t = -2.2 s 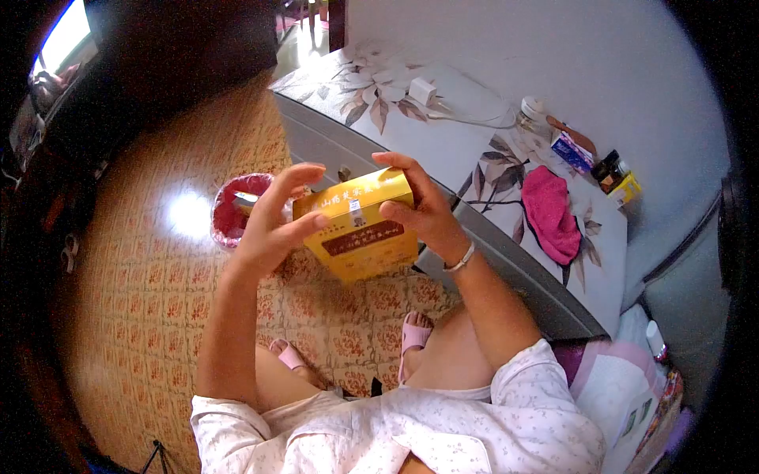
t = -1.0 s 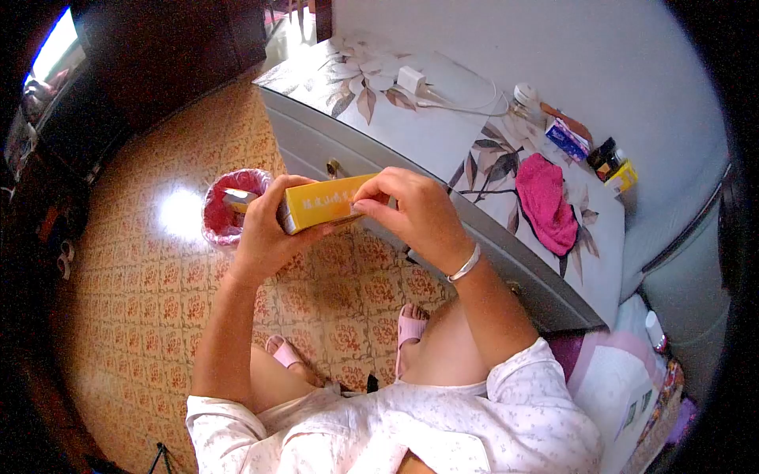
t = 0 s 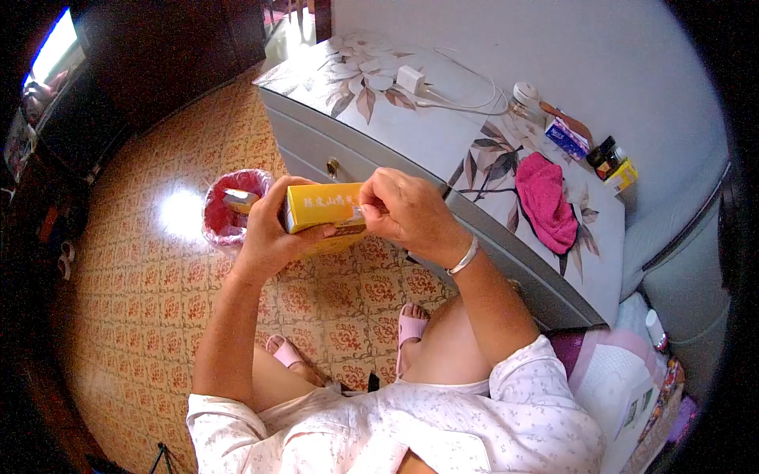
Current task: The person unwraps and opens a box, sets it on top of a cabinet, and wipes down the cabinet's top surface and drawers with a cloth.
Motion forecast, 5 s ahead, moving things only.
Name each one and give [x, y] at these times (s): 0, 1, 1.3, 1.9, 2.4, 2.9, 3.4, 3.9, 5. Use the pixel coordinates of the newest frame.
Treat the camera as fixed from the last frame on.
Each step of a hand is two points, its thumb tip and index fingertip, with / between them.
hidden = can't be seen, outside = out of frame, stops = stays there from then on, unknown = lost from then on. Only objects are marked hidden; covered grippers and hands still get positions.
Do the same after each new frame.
large yellow box with red label: [328, 213] [328, 204] [326, 207] [320, 208] [332, 213] [325, 225] [322, 243] [320, 252] [333, 258]
small clear seal sticker: [357, 211] [349, 201] [345, 196] [327, 174] [343, 183] [334, 195] [346, 232] [347, 244] [346, 243]
left hand: [335, 232]/[314, 190] [328, 218]/[306, 180] [326, 213]/[302, 177] [307, 193]/[287, 170] [325, 200]/[301, 174] [309, 206]/[295, 179] [324, 236]/[313, 201] [329, 245]/[317, 212] [323, 247]/[320, 195]
right hand: [368, 206]/[375, 198] [359, 198]/[370, 191] [357, 198]/[371, 190] [354, 213]/[361, 202] [357, 199]/[365, 186] [374, 181]/[370, 154] [362, 234]/[354, 209] [361, 250]/[347, 216] [368, 212]/[359, 184]

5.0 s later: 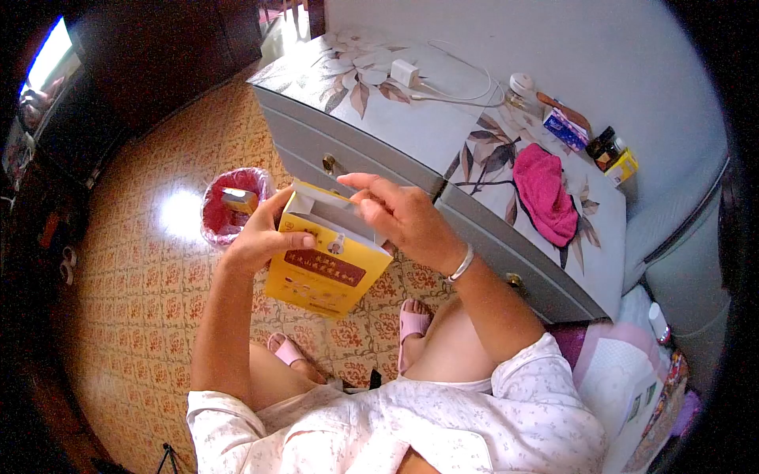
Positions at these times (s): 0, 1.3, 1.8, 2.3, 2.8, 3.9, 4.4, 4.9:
large yellow box with red label: [326, 255] [339, 223] [339, 221] [346, 219] [336, 232] [342, 226] [346, 241] [325, 215]
small clear seal sticker: [339, 239] hidden hidden [354, 232] [345, 205] [353, 191] [360, 197] [369, 205]
left hand: [316, 243]/[313, 191] [289, 205]/[309, 175] [285, 203]/[308, 177] [321, 232]/[294, 154] [319, 216]/[302, 171] [333, 209]/[308, 165] [328, 203]/[310, 169] [299, 183]/[278, 151]
right hand: [360, 207]/[351, 179] [363, 207]/[357, 182] [368, 206]/[359, 179] [391, 171]/[383, 158] [378, 178]/[363, 154] [365, 191]/[363, 180] [361, 214]/[359, 203] [374, 206]/[384, 193]

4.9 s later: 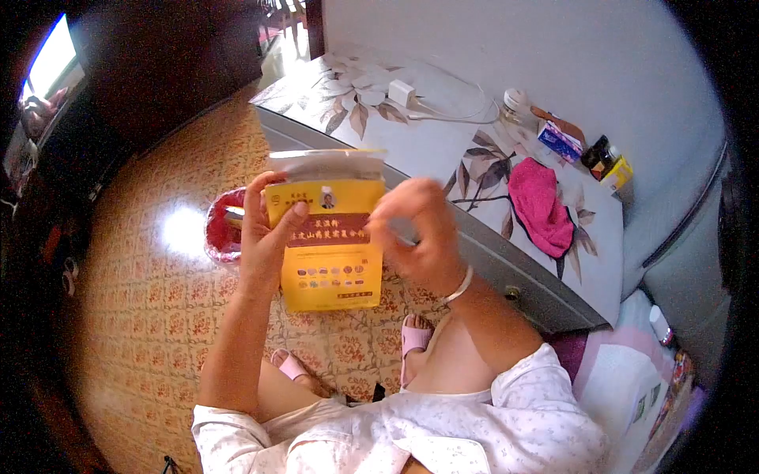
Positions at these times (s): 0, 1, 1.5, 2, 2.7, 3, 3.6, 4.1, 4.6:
large yellow box with red label: [328, 235] [346, 251] [342, 258] [333, 257] [375, 294] [394, 392] [381, 424] [379, 434] [511, 340]
left hand: [304, 204]/[283, 174] [335, 224]/[298, 168] [297, 200]/[310, 188] [283, 205]/[296, 196] [361, 262]/[332, 174] [389, 381]/[384, 316] [343, 389]/[359, 382] [349, 434]/[358, 411] [464, 401]/[424, 291]
right hand: [374, 226]/[383, 213] [373, 204]/[355, 186] [360, 221]/[344, 204] [348, 225]/[339, 202] [395, 221]/[380, 194] [432, 353]/[420, 331] [407, 403]/[395, 377] [419, 441]/[411, 405] [573, 390]/[613, 310]

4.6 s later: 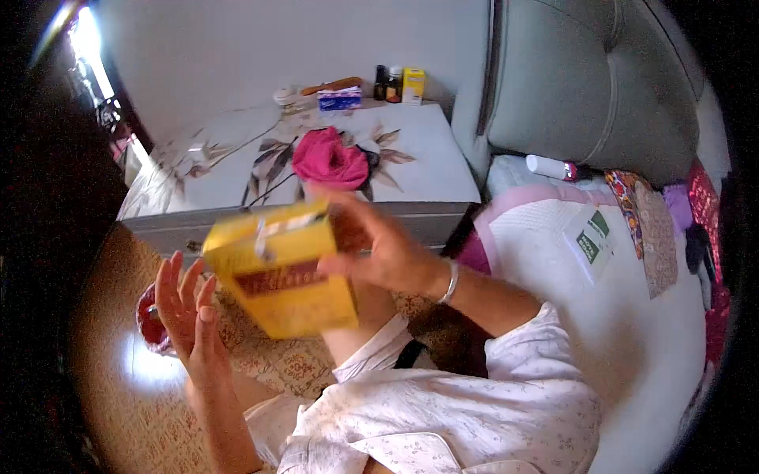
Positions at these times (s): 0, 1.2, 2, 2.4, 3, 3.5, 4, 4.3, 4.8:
large yellow box with red label: [285, 268] [442, 84] stops
small clear seal sticker: hidden hidden hidden [195, 227] [153, 269] hidden hidden hidden hidden
left hand: [203, 310]/[165, 261] [284, 224]/[286, 219] [257, 219]/[257, 211] [184, 231]/[189, 223] [153, 273]/[159, 275] [145, 307]/[149, 306] [148, 307]/[152, 309] [152, 303]/[153, 304] [162, 314]/[162, 316]
right hand: [323, 273]/[314, 190] [429, 73]/[451, 58] [269, 175]/[270, 185] [210, 200]/[199, 228] [160, 272]/[158, 267] [175, 284]/[175, 282] [205, 286]/[206, 286] stops

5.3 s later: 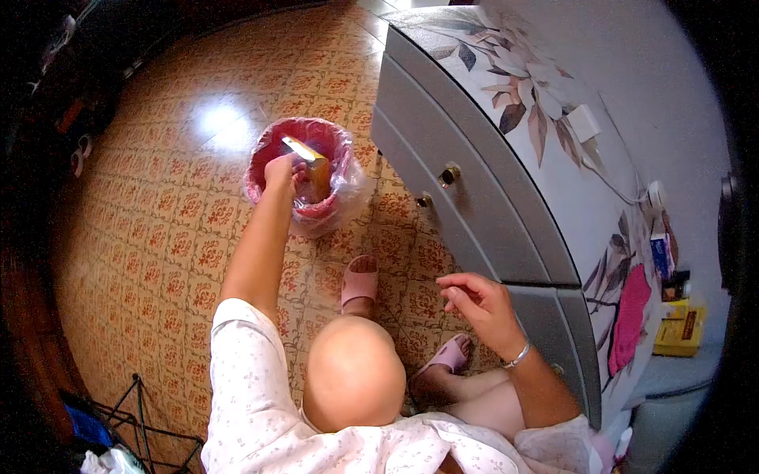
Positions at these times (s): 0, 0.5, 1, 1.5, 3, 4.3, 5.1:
pink cloth: [629, 318] [629, 318] [629, 318] [629, 318] [629, 318] [618, 307] [622, 276]
left hand: [296, 151]/[297, 153] [297, 148]/[298, 150] [305, 150]/[304, 152] [305, 156]/[301, 156] [286, 155]/[287, 152] [601, 287]/[616, 277] [609, 325]/[626, 308]
right hand: [452, 292]/[443, 283] [451, 290]/[443, 280] [449, 291]/[441, 282] [451, 290]/[443, 279] [468, 344]/[462, 330] [606, 307]/[618, 281] [621, 264]/[626, 247]

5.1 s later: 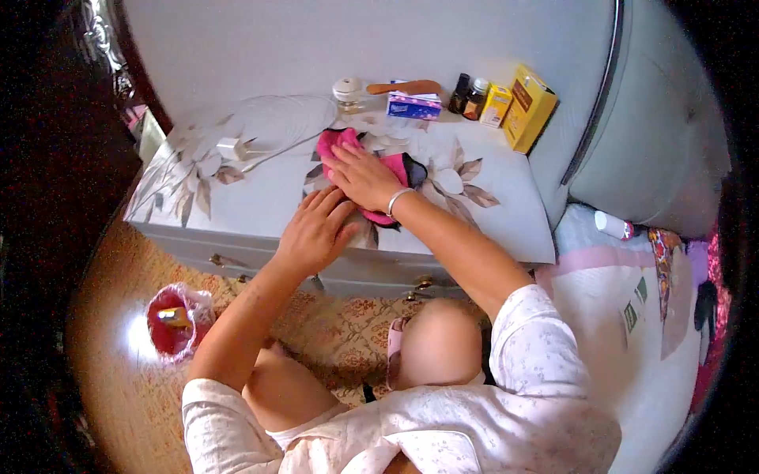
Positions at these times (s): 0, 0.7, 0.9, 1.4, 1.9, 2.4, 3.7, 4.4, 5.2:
pink cloth: [370, 173] [350, 208] [340, 224] [285, 205] [336, 186] [224, 214] [233, 207] [238, 138] [277, 146]
white charger with cable: [231, 149] [231, 149] [231, 149] [231, 149] [231, 149] [231, 149] [430, 189] [430, 204] [430, 204]
left hand: [352, 227]/[354, 199] [258, 413]/[260, 418] [275, 422]/[278, 426] [264, 395]/[266, 399] [242, 373]/[243, 377] [170, 310]/[169, 307] [213, 211]/[213, 200] [230, 162]/[233, 138] [268, 169]/[274, 145]
right hand: [341, 175]/[340, 158] [318, 217]/[313, 189] [333, 268]/[306, 237] [248, 199]/[239, 197] [318, 213]/[310, 189] [200, 217]/[192, 198] [438, 160]/[432, 141] [240, 149]/[243, 127] [281, 155]/[296, 135]

